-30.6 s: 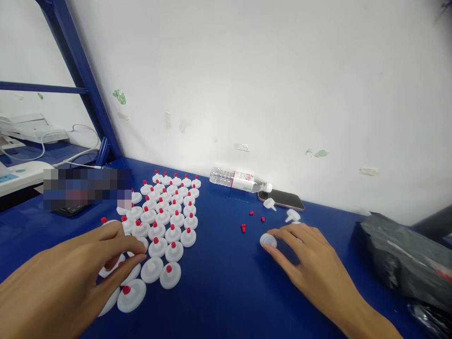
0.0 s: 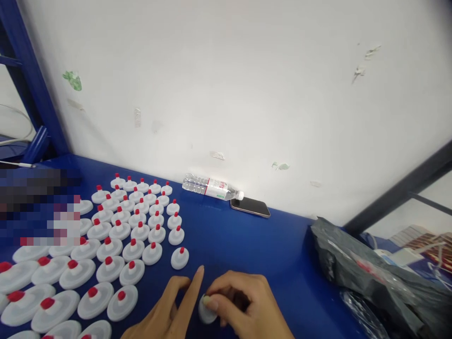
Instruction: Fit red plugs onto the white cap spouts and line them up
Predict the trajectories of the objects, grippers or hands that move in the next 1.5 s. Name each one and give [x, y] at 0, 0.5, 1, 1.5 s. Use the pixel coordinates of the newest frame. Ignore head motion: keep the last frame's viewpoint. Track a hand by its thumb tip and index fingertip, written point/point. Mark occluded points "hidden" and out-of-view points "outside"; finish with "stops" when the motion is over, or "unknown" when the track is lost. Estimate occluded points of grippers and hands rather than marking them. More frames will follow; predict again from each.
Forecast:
white spout cap with red plug: [208, 309] [199, 297] [191, 288] [191, 288]
right hand: [199, 302]/[202, 304] [219, 270]/[204, 263] [217, 271]/[207, 270] [217, 273]/[211, 262]

